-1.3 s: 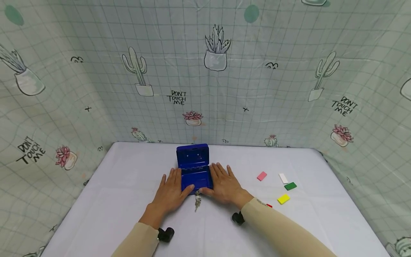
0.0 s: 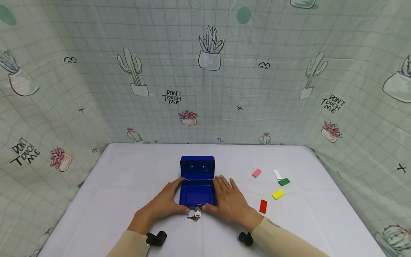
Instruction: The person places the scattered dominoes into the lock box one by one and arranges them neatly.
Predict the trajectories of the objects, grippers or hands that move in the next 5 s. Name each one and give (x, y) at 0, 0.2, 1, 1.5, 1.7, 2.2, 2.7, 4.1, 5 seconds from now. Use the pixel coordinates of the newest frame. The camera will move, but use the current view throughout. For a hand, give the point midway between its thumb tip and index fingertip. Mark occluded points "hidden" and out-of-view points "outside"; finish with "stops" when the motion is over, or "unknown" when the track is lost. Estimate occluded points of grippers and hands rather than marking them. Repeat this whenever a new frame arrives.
orange domino: (230, 194) (230, 194) (230, 194) (230, 194) (230, 194) (232, 193) (232, 193) (200, 187) (185, 191)

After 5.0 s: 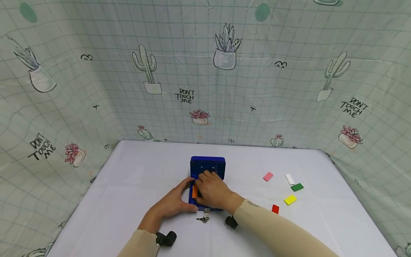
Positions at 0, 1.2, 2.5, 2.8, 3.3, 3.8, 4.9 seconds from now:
red domino: (275, 209) (275, 209) (275, 209) (275, 209) (275, 209) (275, 211) (267, 199)
right hand: (198, 190) (197, 189) (251, 190) (267, 200) (275, 211) (277, 211) (270, 196)

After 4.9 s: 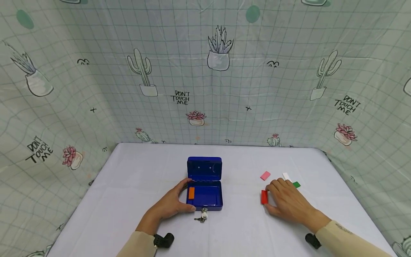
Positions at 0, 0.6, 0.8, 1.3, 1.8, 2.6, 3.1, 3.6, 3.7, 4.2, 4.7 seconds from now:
red domino: (264, 197) (246, 186) (238, 184) (218, 184) (203, 189) (197, 191) stops
right hand: (267, 195) (249, 185) (241, 183) (221, 183) (207, 188) (202, 191) stops

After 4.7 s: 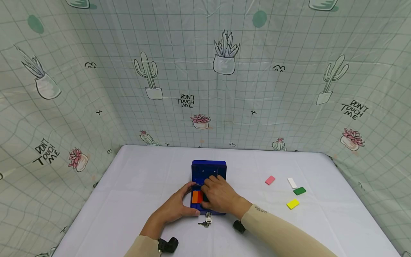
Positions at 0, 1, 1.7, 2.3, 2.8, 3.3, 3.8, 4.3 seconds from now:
right hand: (204, 196) (240, 182) (274, 181) (272, 182) (270, 182) (271, 183) (271, 181) (266, 181)

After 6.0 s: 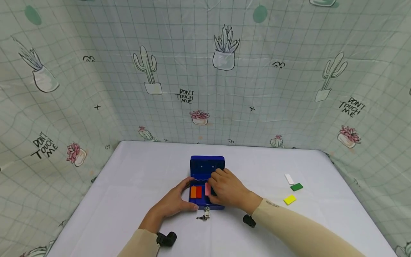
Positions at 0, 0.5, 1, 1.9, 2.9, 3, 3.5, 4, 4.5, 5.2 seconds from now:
right hand: (212, 188) (208, 190) (208, 190) (208, 191) (207, 191) (208, 190) (211, 185) (227, 184) (258, 187) (290, 196)

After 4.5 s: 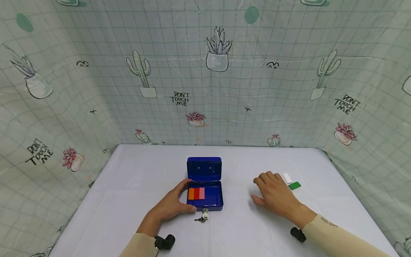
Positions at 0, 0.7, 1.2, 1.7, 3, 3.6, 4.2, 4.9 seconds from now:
yellow domino: (287, 199) (287, 199) (288, 198) (285, 198) (283, 198) (258, 190) (225, 186) (209, 189)
right hand: (255, 187) (288, 195) (290, 199) (285, 198) (284, 197) (260, 190) (228, 185) (214, 189)

